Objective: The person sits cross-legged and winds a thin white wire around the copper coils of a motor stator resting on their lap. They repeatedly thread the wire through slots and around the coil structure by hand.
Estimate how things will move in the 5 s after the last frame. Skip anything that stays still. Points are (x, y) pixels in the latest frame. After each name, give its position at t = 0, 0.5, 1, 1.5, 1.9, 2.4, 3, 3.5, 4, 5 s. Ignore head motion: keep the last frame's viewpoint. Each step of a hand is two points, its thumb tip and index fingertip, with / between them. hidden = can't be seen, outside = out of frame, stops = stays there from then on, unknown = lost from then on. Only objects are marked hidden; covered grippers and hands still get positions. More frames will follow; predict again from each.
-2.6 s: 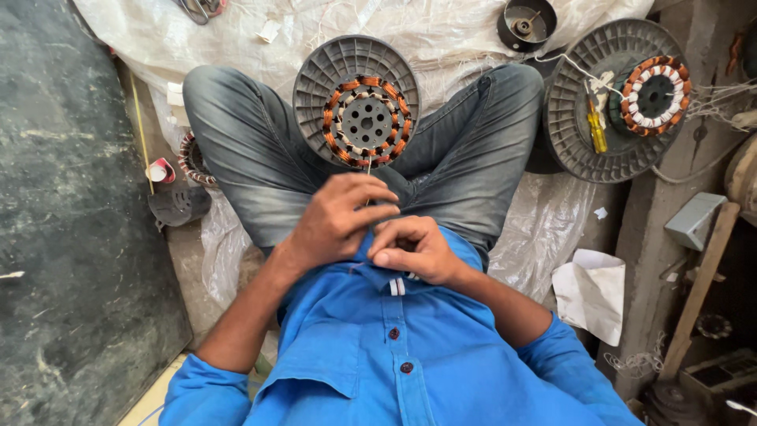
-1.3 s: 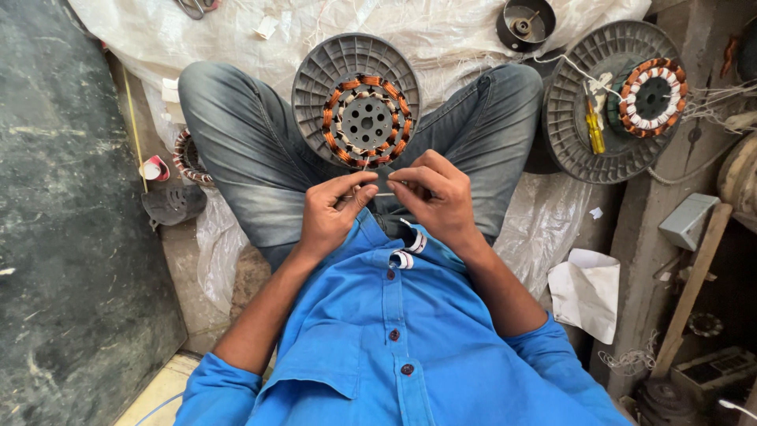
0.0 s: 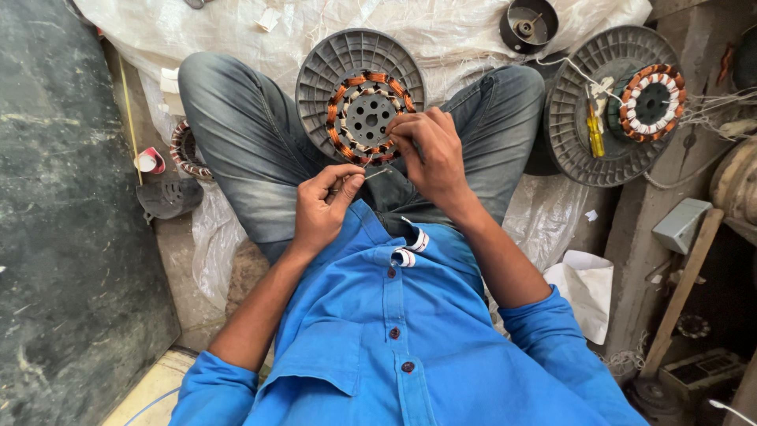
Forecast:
thin white wire: (371, 175) (372, 165) (373, 164) (382, 164) (366, 179) (360, 151) (373, 145) (365, 190) (370, 203) (379, 202)
left hand: (360, 179)/(361, 172) (357, 175)/(354, 167) (377, 169)/(368, 153) (376, 164)/(370, 156) (354, 184)/(361, 186) (359, 169)/(357, 167) (354, 155)/(352, 149) (359, 156)/(361, 144) (370, 210)/(371, 194) (388, 138)/(387, 110)
right hand: (395, 138)/(398, 134) (384, 132)/(392, 125) (379, 141)/(388, 132) (381, 137)/(385, 124) (380, 181)/(371, 162) (377, 206)/(383, 198) (398, 187)/(396, 181) (386, 251)/(384, 250) (439, 209)/(435, 208) (373, 190)/(368, 189)

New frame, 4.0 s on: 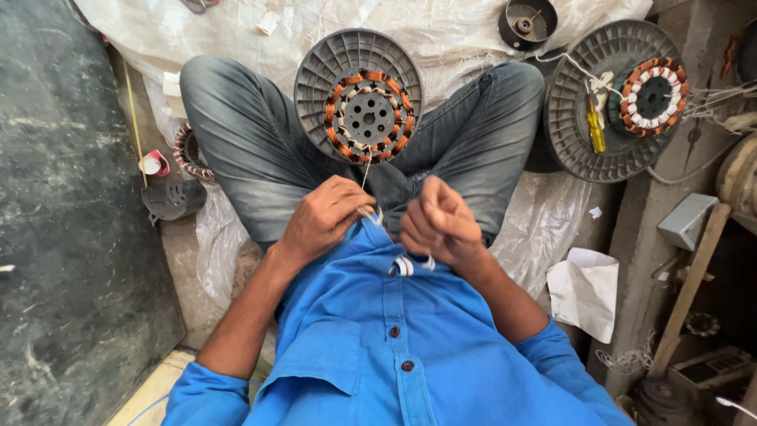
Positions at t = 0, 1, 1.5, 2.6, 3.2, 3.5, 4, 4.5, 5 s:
thin white wire: (369, 206) (378, 206) (371, 192) (373, 168) (384, 198) (368, 176) (381, 187) (382, 182) (374, 180)
left hand: (369, 212)/(370, 197) (386, 142)/(384, 114) (350, 153)/(353, 147) (370, 201)/(384, 185) (391, 207)/(386, 185) (391, 198)/(387, 196) (365, 183)/(373, 186) (376, 198)/(379, 195) (371, 190)/(374, 189)
right hand: (437, 211)/(433, 210) (373, 193)/(368, 192) (371, 196)/(365, 193) (377, 216)/(377, 215) (415, 177)/(408, 163) (391, 194)/(386, 172) (393, 187)/(394, 175) (398, 189)/(402, 182) (411, 153)/(416, 152)

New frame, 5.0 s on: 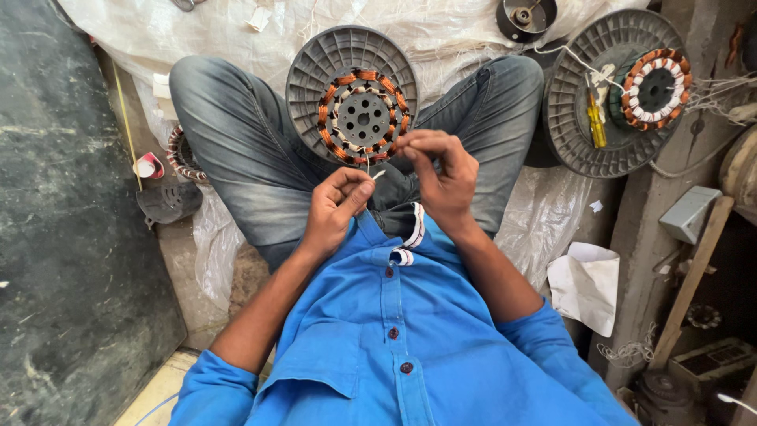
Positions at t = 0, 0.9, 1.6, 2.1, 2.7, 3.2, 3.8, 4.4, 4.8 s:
thin white wire: (373, 175) (367, 168) (365, 166) (365, 167) (362, 159) (366, 150) stops
left hand: (369, 186)/(372, 184) (368, 185)/(370, 183) (372, 186)/(369, 185) (371, 186)/(369, 183) (366, 173)/(359, 158) (372, 165)/(369, 152) (372, 165)/(367, 149) (368, 162)/(365, 152) (369, 170)/(366, 149)
right hand: (409, 148)/(414, 146) (380, 128)/(384, 121) (375, 132)/(381, 129) (375, 130)/(382, 128) (372, 137)/(374, 129) (372, 137)/(379, 131) (375, 141)/(378, 133) (387, 153)/(382, 131) (386, 153)/(375, 137)

